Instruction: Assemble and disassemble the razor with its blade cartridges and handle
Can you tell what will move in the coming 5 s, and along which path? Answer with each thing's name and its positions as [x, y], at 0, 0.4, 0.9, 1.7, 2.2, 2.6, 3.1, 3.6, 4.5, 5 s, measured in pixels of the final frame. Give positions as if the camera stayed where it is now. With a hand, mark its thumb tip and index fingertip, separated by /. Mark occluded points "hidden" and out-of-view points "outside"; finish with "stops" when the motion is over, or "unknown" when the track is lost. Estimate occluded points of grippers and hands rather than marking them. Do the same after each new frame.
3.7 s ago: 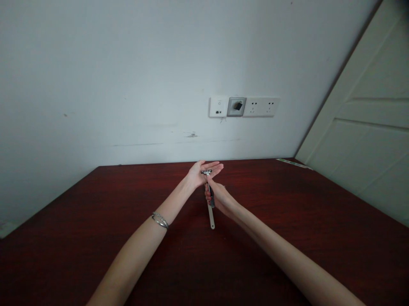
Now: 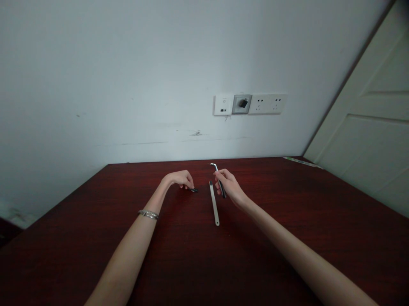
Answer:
grey and black razor handle: [220, 180] [220, 180] [218, 180] [219, 175] [218, 174] [205, 166] [205, 166] [205, 164] [209, 164] [211, 167]
white toothbrush with dark bristles: [214, 203] [214, 203] [214, 203] [214, 203] [214, 203] [214, 203] [216, 205] [228, 187] [239, 158] [235, 160]
left hand: [193, 188]/[192, 189] [191, 186]/[191, 188] [190, 184]/[191, 185] [220, 184]/[216, 189] [220, 179]/[217, 183] [207, 172]/[204, 176] [207, 172]/[204, 175] [207, 170]/[207, 171] [212, 171]/[213, 167] [212, 172]/[215, 170]
right hand: [214, 172]/[216, 176] [215, 172]/[215, 175] [215, 171]/[212, 175] [220, 166]/[213, 168] [221, 165]/[214, 167] [215, 189]/[213, 188] [213, 198]/[211, 188] [225, 183]/[221, 169] [241, 163]/[238, 167] [237, 163]/[234, 169]

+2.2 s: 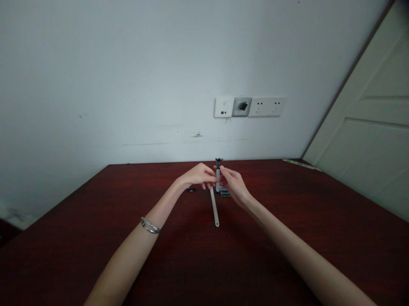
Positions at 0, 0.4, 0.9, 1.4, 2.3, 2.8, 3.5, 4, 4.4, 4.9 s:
grey and black razor handle: [218, 175] [205, 168] [206, 167] [205, 165] [210, 166] [212, 168] stops
white toothbrush with dark bristles: [214, 205] [214, 205] [216, 206] [227, 188] [238, 163] [233, 164] [233, 165] [241, 160] [239, 163] [230, 168]
left hand: [220, 181]/[217, 184] [208, 174]/[205, 177] [207, 173]/[205, 176] [208, 172]/[207, 172] [212, 172]/[213, 169] stops
right hand: [222, 167]/[215, 168] [215, 191]/[213, 190] [213, 199]/[211, 189] [225, 184]/[221, 170] [241, 165]/[237, 169] [237, 165]/[234, 171] [238, 165]/[238, 173] [240, 162]/[241, 171] [239, 164]/[241, 174] [236, 166]/[234, 174]

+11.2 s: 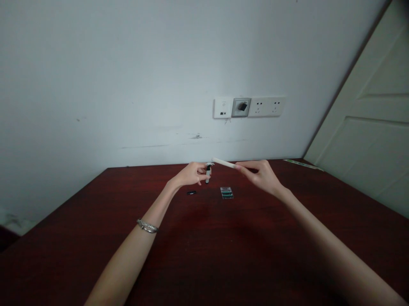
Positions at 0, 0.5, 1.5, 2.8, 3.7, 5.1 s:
right hand: [237, 168]/[232, 169] [232, 169]/[228, 170] [232, 169]/[228, 171] [236, 169]/[230, 171] [243, 165]/[240, 169] [240, 164]/[241, 171]

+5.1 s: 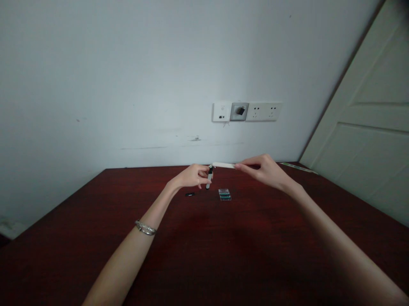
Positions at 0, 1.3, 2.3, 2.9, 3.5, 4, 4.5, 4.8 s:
grey and black razor handle: [210, 176] [207, 175] [207, 174] [207, 176] [205, 175] stops
white toothbrush with dark bristles: [235, 167] [228, 165] [234, 163] [228, 166] [230, 170] [227, 198] [221, 211] [220, 211]
left hand: [211, 183]/[212, 181] [211, 181]/[212, 178] [210, 181]/[211, 178] [209, 181]/[211, 179] [208, 181]/[210, 176] [204, 177]/[204, 174] stops
right hand: [238, 166]/[239, 173] [234, 164]/[232, 167] [237, 164]/[234, 169] [229, 168]/[227, 171] [232, 170]/[230, 174] [228, 200]/[225, 200] [221, 212]/[216, 211] [221, 212]/[215, 210]

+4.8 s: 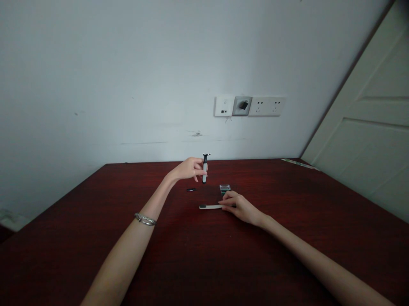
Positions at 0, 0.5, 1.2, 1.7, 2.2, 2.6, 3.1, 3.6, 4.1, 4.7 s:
razor blade cartridge with teal strip: hidden hidden hidden hidden hidden hidden hidden hidden [226, 189] [226, 171]
right hand: [222, 207]/[216, 205] [223, 208]/[217, 205] [231, 184]/[229, 187] [228, 188]/[227, 190] [227, 190]/[226, 191] [227, 190]/[228, 192] [227, 189]/[230, 194] [227, 191]/[230, 193] [228, 190]/[229, 193] [229, 174]/[225, 173]

